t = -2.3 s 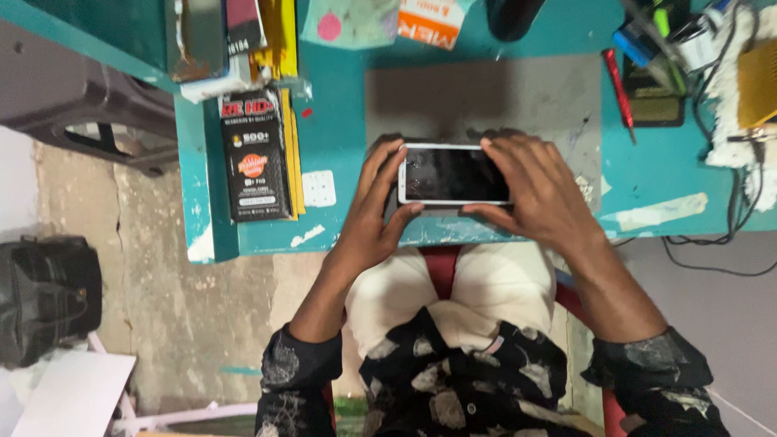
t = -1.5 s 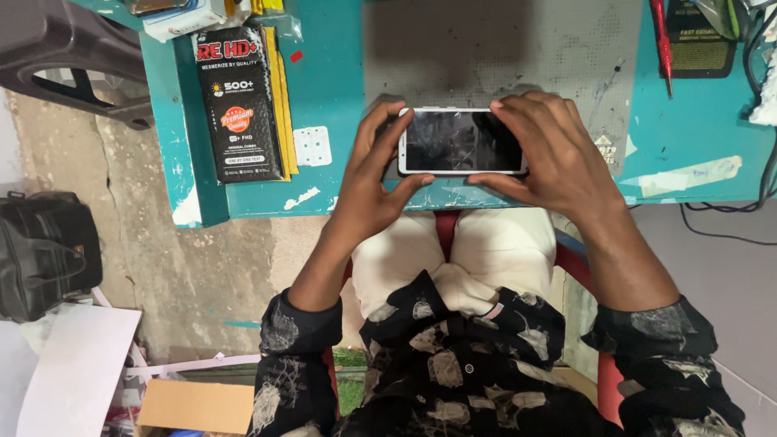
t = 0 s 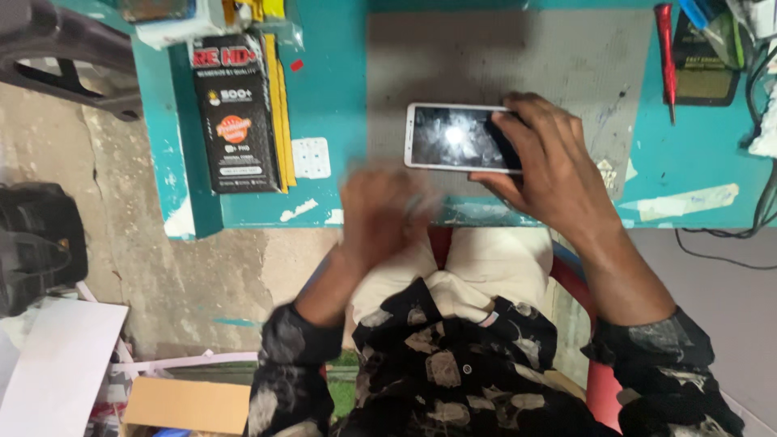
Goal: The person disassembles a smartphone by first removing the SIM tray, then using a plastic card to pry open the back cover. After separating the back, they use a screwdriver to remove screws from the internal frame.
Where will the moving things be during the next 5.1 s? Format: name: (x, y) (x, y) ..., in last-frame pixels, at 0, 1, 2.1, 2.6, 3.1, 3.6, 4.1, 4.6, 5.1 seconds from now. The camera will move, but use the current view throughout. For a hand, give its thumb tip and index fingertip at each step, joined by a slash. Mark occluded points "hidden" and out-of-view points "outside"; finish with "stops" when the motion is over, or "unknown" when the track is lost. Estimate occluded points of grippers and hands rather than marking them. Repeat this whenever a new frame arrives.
pink smartphone with white front: (467, 138) (458, 167) (470, 168) (468, 166) (472, 165) (424, 184) (419, 200) (425, 220) (428, 212)
left hand: (436, 214)/(433, 192) (438, 231)/(436, 228) (448, 214)/(414, 114) (463, 192)/(420, 107) (447, 202)/(429, 128) (417, 170)/(432, 146) (391, 174)/(423, 192) (414, 190)/(435, 191) (421, 177)/(440, 174)
right hand: (472, 180)/(499, 114) (465, 205)/(493, 149) (474, 218)/(511, 163) (498, 207)/(496, 164) (523, 178)/(484, 170) (582, 141)/(586, 128) (723, 55)/(720, 39) (735, 35)/(734, 25) outside

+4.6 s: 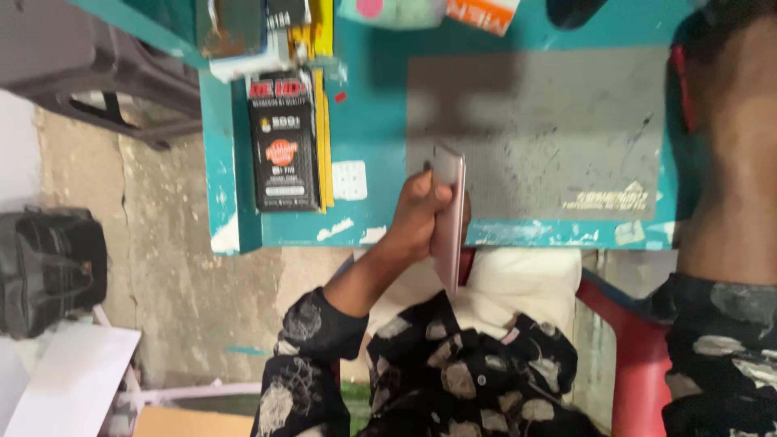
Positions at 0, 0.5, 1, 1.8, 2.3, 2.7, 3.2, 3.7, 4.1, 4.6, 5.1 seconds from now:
pink smartphone with white front: (448, 218) (451, 211) (448, 203) (472, 207) (474, 204) (474, 202) (474, 203) (477, 203) (480, 206) (465, 207) (467, 213)
metal tweezers: hidden outside outside (649, 144) (634, 165) (626, 168) (631, 175) (630, 185) (620, 221) (631, 171) (610, 192)
left hand: (440, 188)/(456, 195) (447, 175)/(461, 178) (442, 168)/(461, 173) (476, 170)/(489, 179) (478, 171)/(492, 176) (479, 172)/(492, 174) (481, 174)/(492, 176) (490, 176)/(492, 172) (488, 175)/(503, 165) (462, 172)/(480, 175) (474, 186)/(486, 170)
right hand: (717, 65)/(715, 56) (757, 26)/(761, 13) outside (549, 151)/(623, 133) (550, 166)/(613, 150) (546, 165)/(608, 151) (559, 155)/(605, 154) (556, 162)/(587, 157) (525, 196)/(559, 173) (564, 181)/(586, 157) (543, 183)/(568, 168)

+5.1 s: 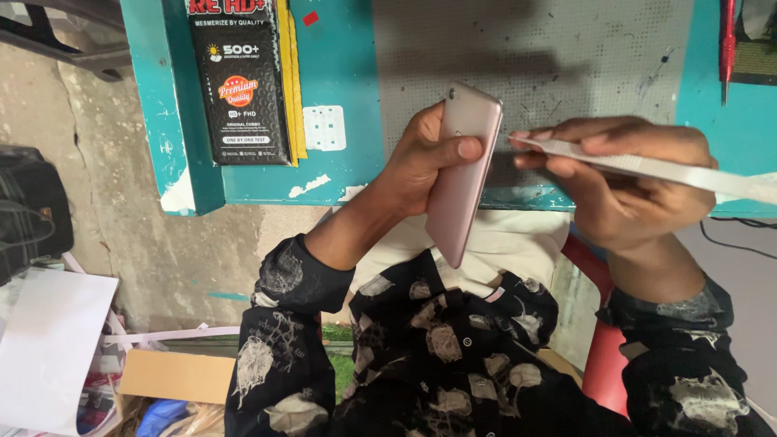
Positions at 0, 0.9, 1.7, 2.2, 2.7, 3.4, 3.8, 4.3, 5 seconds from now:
pink smartphone with white front: (464, 174) (466, 174) (464, 182) (465, 182) (464, 180) (470, 162) (459, 154) (481, 145) (503, 92)
metal tweezers: (649, 166) (642, 191) (676, 219) (694, 207) (696, 199) outside (689, 16) (672, 49) (672, 49)
left hand: (476, 144)/(488, 121) (478, 150)/(489, 122) (474, 140)/(487, 142) (481, 134)/(494, 141) (482, 133)/(497, 132) (463, 115)/(490, 96) (452, 119)/(480, 76) (429, 185)/(471, 52) (471, 142)/(449, 26)
right hand: (565, 149)/(600, 132) (543, 161)/(588, 144) (540, 179)/(573, 156) (540, 152)/(583, 140) (530, 156)/(570, 136) (619, 80)/(649, 48) (662, 44)/(695, 35) (745, 0)/outside (705, 92)/(705, 95)

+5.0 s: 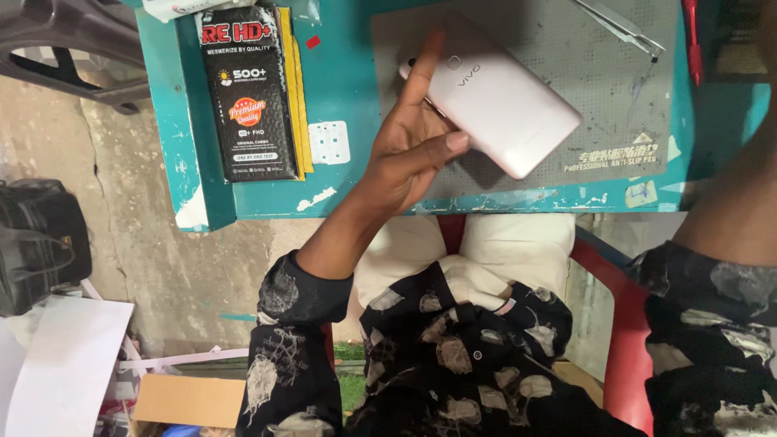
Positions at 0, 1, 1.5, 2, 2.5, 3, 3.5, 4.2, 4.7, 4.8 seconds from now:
pink smartphone with white front: (489, 97) (491, 109) (500, 133) (503, 156) (508, 162) (495, 143) stops
thin pry card with blue and black label: hidden (554, 176) (547, 186) (537, 203) (536, 205) (595, 148) (561, 149) (556, 147) stops
left hand: (462, 144)/(437, 41) (495, 151)/(450, 64) (485, 151)/(484, 90) (484, 156)/(501, 109) (494, 162)/(508, 117) (485, 158)/(493, 110) (489, 159)/(495, 110) (491, 156)/(500, 103) (486, 156)/(493, 108) (488, 156)/(495, 108)
right hand: (690, 91)/(691, 94) (512, 154)/(522, 136) (533, 135)/(529, 126) (524, 143)/(520, 150) (523, 149)/(516, 152) (539, 143)/(558, 94) (518, 144)/(534, 133) (523, 136)/(539, 135) (516, 142)/(533, 125) (513, 136)/(533, 126)

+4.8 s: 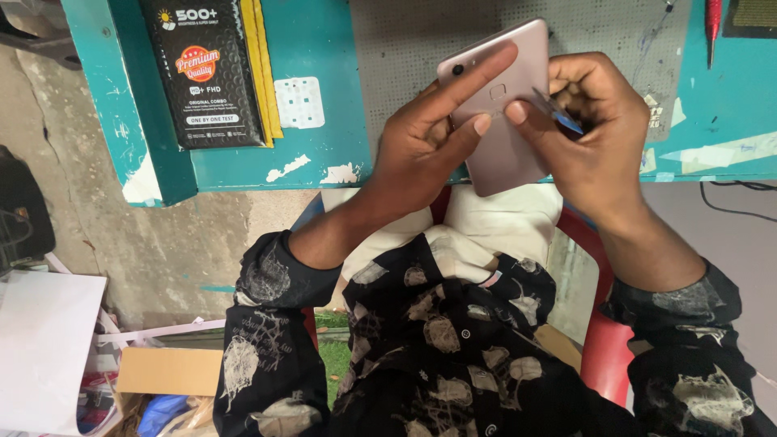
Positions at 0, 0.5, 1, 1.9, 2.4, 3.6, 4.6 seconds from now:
pink smartphone with white front: (498, 109) (499, 111) (493, 108) (488, 78) (458, 108) (448, 124) (465, 155)
thin pry card with blue and black label: (559, 113) (564, 111) (557, 106) (598, 141) (543, 202) (687, 91) (654, 226)
left hand: (484, 125)/(493, 67) (481, 129)/(489, 72) (481, 121)/(488, 63) (451, 93)/outside (446, 93)/(459, 60) (456, 111)/(471, 94) (472, 107)/(488, 48)
right hand: (512, 101)/(536, 89) (519, 108)/(541, 91) (526, 110)/(535, 93) (526, 125)/(544, 103) (485, 180)/(506, 140) (565, 108)/(589, 87) (541, 211)/(524, 175)

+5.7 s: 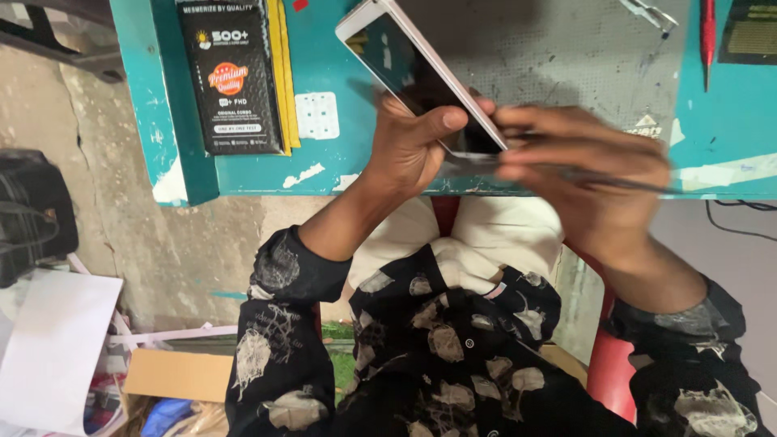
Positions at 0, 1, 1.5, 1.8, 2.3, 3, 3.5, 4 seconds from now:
pink smartphone with white front: (421, 80) (416, 118) (412, 122) (413, 122) (414, 121) (415, 108) (433, 96) (434, 93)
thin pry card with blue and black label: (595, 177) (625, 198) (621, 203) (620, 204) (620, 204) (614, 199) (624, 158) (604, 173)
left hand: (461, 114)/(468, 101) (444, 179)/(457, 137) (445, 181)/(454, 143) (445, 179)/(454, 141) (448, 181)/(455, 140) (466, 161)/(460, 130) (475, 141)/(469, 111) (477, 134)/(466, 94)
right hand: (511, 163)/(519, 150) (524, 183)/(550, 168) (520, 187)/(546, 168) (520, 189)/(545, 170) (518, 183)/(541, 168) (511, 180)/(536, 165) (519, 157)/(542, 142) (520, 156)/(535, 143)

